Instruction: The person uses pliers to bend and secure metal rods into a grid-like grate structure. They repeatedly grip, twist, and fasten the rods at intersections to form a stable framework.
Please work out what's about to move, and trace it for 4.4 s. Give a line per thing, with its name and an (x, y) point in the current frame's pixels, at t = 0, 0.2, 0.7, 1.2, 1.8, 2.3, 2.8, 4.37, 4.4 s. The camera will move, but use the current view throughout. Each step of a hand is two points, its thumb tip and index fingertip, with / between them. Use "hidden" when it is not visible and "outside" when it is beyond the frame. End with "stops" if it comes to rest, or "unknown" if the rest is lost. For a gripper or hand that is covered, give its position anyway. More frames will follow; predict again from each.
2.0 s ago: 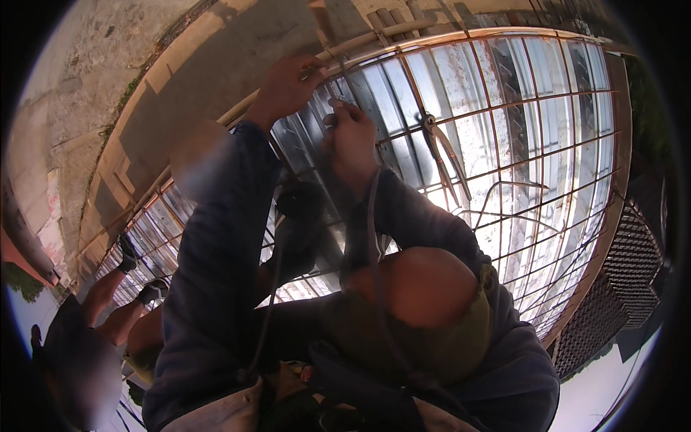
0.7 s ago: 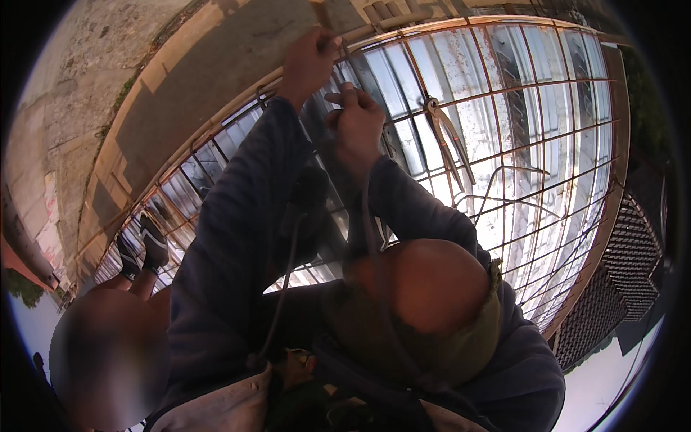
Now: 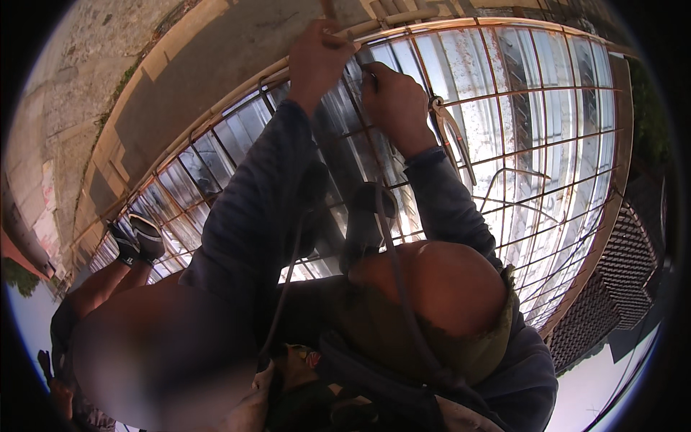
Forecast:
thin tie wire: (358, 59) (361, 60) (361, 49) (363, 39) (373, 38) (369, 46) (365, 54) (364, 69) (364, 70)
left hand: (353, 46)/(336, 27) (356, 45)/(337, 25) (369, 55)/(338, 24) (363, 54)/(337, 37) (362, 48)/(358, 36) (371, 52)/(366, 48) (360, 43)/(352, 42) (364, 69)/(345, 27) (362, 70)/(343, 29)
right hand: (368, 76)/(368, 73) (371, 72)/(370, 67) (374, 52)/(374, 47) (378, 25)/(378, 27) (396, 32)/(378, 30) (531, 19)/(518, 11) (377, 74)/(368, 53) (373, 87)/(376, 87) (369, 87)/(372, 86)

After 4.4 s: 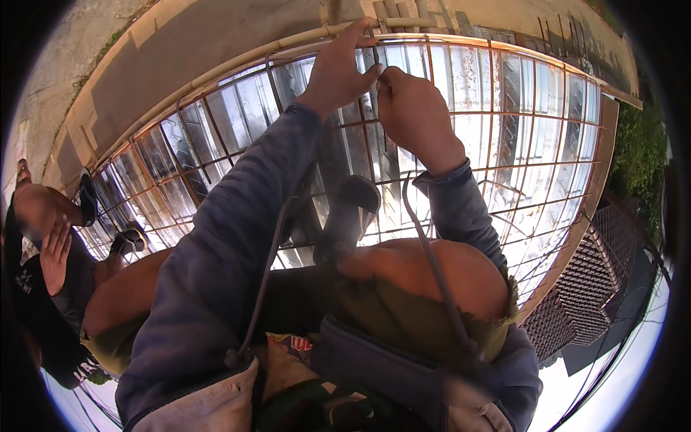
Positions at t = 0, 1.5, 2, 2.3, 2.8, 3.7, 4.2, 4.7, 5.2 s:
long-handled metal pliers: hidden hidden (454, 132) (440, 59) (414, 16) (434, 4) (448, 11) (451, 12) (434, 4)
thin tie wire: (378, 65) (367, 41) (372, 29) (367, 23) (368, 8) hidden hidden hidden hidden
left hand: (375, 65)/(367, 21) (365, 41)/(363, 18) (371, 20)/(366, 18) (360, 5)/(356, 5) (370, 1)/(368, 6) (433, 21)/(425, 13) (445, 25)/(427, 13) (445, 31)/(435, 26) (454, 18)/(447, 21)
right hand: (381, 83)/(382, 82) (405, 85)/(403, 84) (450, 162)/(457, 159) (467, 76)/(473, 74) (432, 10)/outside outside (463, 15)/(459, 0) (480, 11)/outside outside

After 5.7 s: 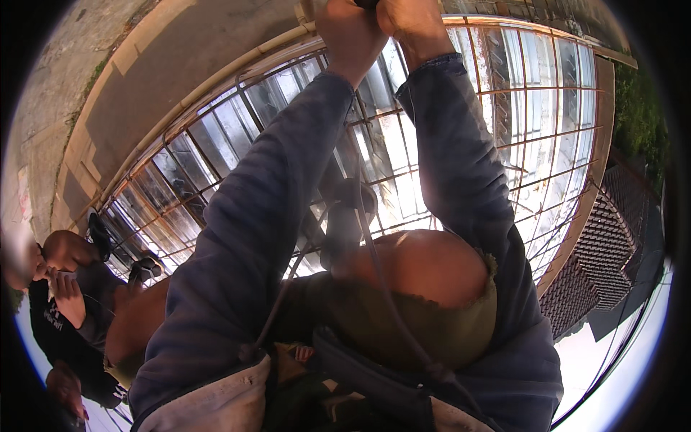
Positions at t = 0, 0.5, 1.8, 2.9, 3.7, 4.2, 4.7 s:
long-handled metal pliers: (367, 3) hidden (459, 29) (417, 252) (430, 259) stops
bent steel rod with hooked ends: hidden hidden hidden (465, 195) (496, 230) (520, 215) (501, 93)
thin tie wire: hidden hidden hidden hidden hidden outside (509, 45)
left hand: outside outside (457, 44)/(448, 21) (300, 60)/(286, 73) (426, 56)/(405, 74) outside/(421, 5) (469, 39)/(451, 55)
right hand: outside outside outside (462, 209)/(452, 209) (495, 247)/(502, 253) (544, 249)/(553, 242) (547, 168)/(562, 163)

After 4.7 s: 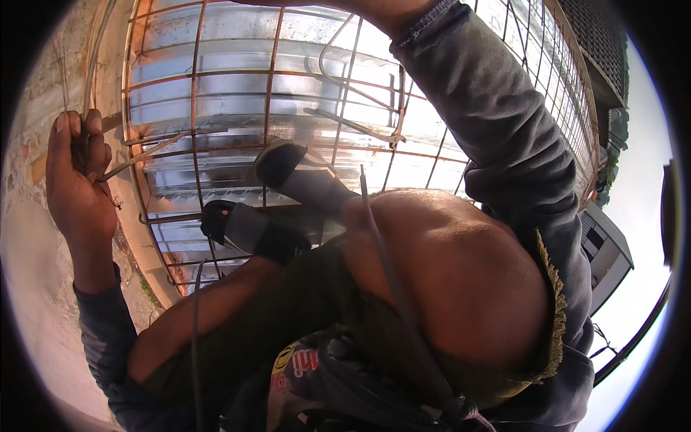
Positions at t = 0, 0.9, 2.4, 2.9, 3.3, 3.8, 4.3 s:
bent steel rod with hooked ends: (90, 81) hidden (109, 67) (118, 63) (118, 63) hidden hidden
bent steel rod with hooked ends: (324, 63) (324, 63) (324, 63) (324, 63) (324, 63) (324, 63) outside
thin tie wire: (64, 81) hidden hidden hidden (120, 287) (67, 90) hidden

